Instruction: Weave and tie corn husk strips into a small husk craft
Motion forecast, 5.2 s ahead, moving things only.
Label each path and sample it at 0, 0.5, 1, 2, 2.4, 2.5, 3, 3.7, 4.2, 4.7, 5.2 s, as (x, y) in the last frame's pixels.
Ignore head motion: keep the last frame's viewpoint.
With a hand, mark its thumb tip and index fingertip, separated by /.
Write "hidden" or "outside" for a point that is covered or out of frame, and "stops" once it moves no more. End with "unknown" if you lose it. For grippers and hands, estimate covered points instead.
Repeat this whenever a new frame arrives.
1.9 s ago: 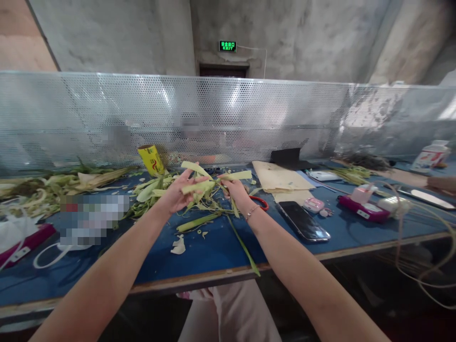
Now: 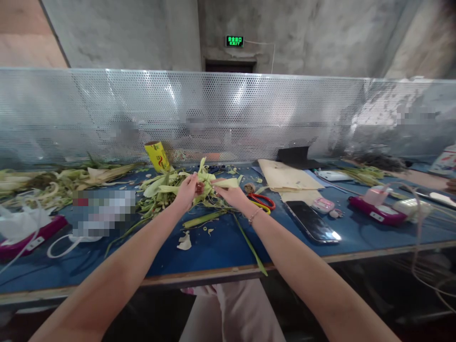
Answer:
knotted pale green corn husk strips: (209, 184) (210, 189) (213, 184) (214, 182) (214, 181) (212, 180) (213, 183) (212, 181) (217, 184) (215, 191) (214, 188)
left hand: (200, 172)/(199, 182) (209, 182)/(201, 189) (212, 184)/(205, 190) (214, 187)/(210, 189) (214, 190)/(210, 192) (214, 193)/(212, 194) (216, 191)/(212, 191) (211, 183)/(202, 192) (218, 190)/(210, 197) (219, 199)/(216, 201) (219, 194)/(213, 192)
right hand: (213, 187)/(208, 185) (210, 198)/(204, 199) (215, 187)/(216, 191) (223, 176)/(225, 179) (218, 182)/(218, 184) (216, 185)/(215, 186) (218, 183)/(215, 185) (216, 186)/(217, 185) (224, 173)/(219, 172) unknown

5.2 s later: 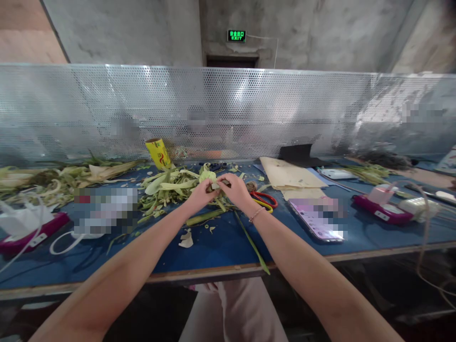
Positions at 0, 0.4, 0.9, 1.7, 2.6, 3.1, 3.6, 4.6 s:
left hand: (220, 191)/(214, 190) (221, 193)/(215, 189) (220, 193)/(219, 187) (221, 186)/(214, 189) (209, 179)/(210, 185) (207, 177)/(207, 181) (215, 179)/(213, 185) (205, 176)/(203, 183)
right hand: (219, 183)/(217, 184) (219, 187)/(216, 189) (219, 186)/(218, 188) (223, 175)/(225, 183) (222, 177)/(220, 183) (232, 171)/(230, 177) (233, 171)/(233, 177) (218, 181)/(215, 182)

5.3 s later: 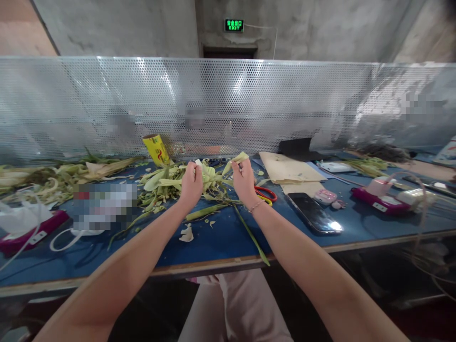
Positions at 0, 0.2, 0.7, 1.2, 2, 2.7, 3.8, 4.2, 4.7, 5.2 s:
left hand: (199, 167)/(198, 174) (198, 167)/(196, 173) (200, 169)/(198, 175) (202, 168)/(202, 178) (195, 163)/(197, 175) (210, 171)/(209, 179) (207, 172)/(209, 181) (206, 171)/(207, 179) (212, 173)/(211, 178) (221, 181)/(218, 180)
right hand: (234, 162)/(233, 162) (230, 162)/(228, 167) (211, 174)/(211, 180) (212, 175)/(214, 184) (221, 165)/(218, 174) (216, 173)/(216, 177) (217, 170)/(221, 175) (218, 169)/(217, 172) (218, 174)/(219, 177) unknown

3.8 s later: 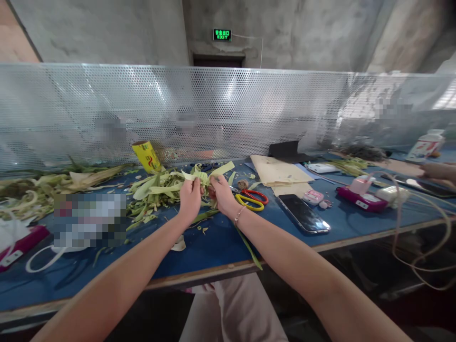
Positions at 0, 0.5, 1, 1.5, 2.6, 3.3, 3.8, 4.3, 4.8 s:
left hand: (199, 179)/(201, 188) (198, 178)/(199, 186) (204, 180)/(204, 185) (214, 187)/(211, 186) (205, 180)/(204, 189) (205, 178)/(200, 184) (202, 177)/(199, 182) (205, 184)/(203, 183) (208, 184)/(207, 185)

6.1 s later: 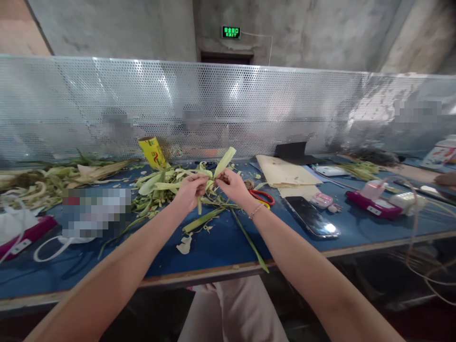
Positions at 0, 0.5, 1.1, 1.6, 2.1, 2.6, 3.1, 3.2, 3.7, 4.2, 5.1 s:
left hand: (211, 180)/(205, 183) (213, 178)/(211, 179) (211, 179)/(208, 177) (209, 181)/(211, 175) (219, 183)/(214, 178) (210, 177)/(208, 172) (205, 174)/(206, 170) (205, 174)/(205, 171) (212, 190)/(217, 186) (212, 178)/(210, 183) (210, 178)/(205, 184)
right hand: (217, 181)/(218, 180) (217, 179)/(216, 180) (214, 178)/(215, 182) (217, 178)/(220, 180) (213, 180)/(215, 184) (214, 187)/(206, 172) (219, 177)/(216, 168) (220, 177)/(213, 177) (211, 184)/(204, 177) (219, 172)/(222, 172) (209, 184)/(211, 182)

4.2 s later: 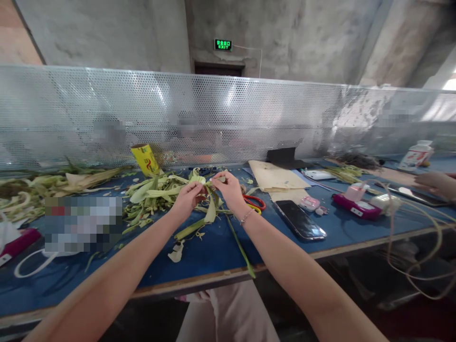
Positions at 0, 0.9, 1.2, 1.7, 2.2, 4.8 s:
knotted pale green corn husk strips: (208, 188) (204, 187) (207, 184) (207, 184) (206, 182) (195, 181)
left hand: (204, 186)/(202, 191) (202, 186)/(198, 192) (208, 195)/(203, 192) (206, 195)/(208, 189) (210, 190)/(208, 191) (197, 183)/(198, 189)
right hand: (211, 180)/(215, 180) (202, 192)/(204, 189) (208, 182)/(219, 192) stops

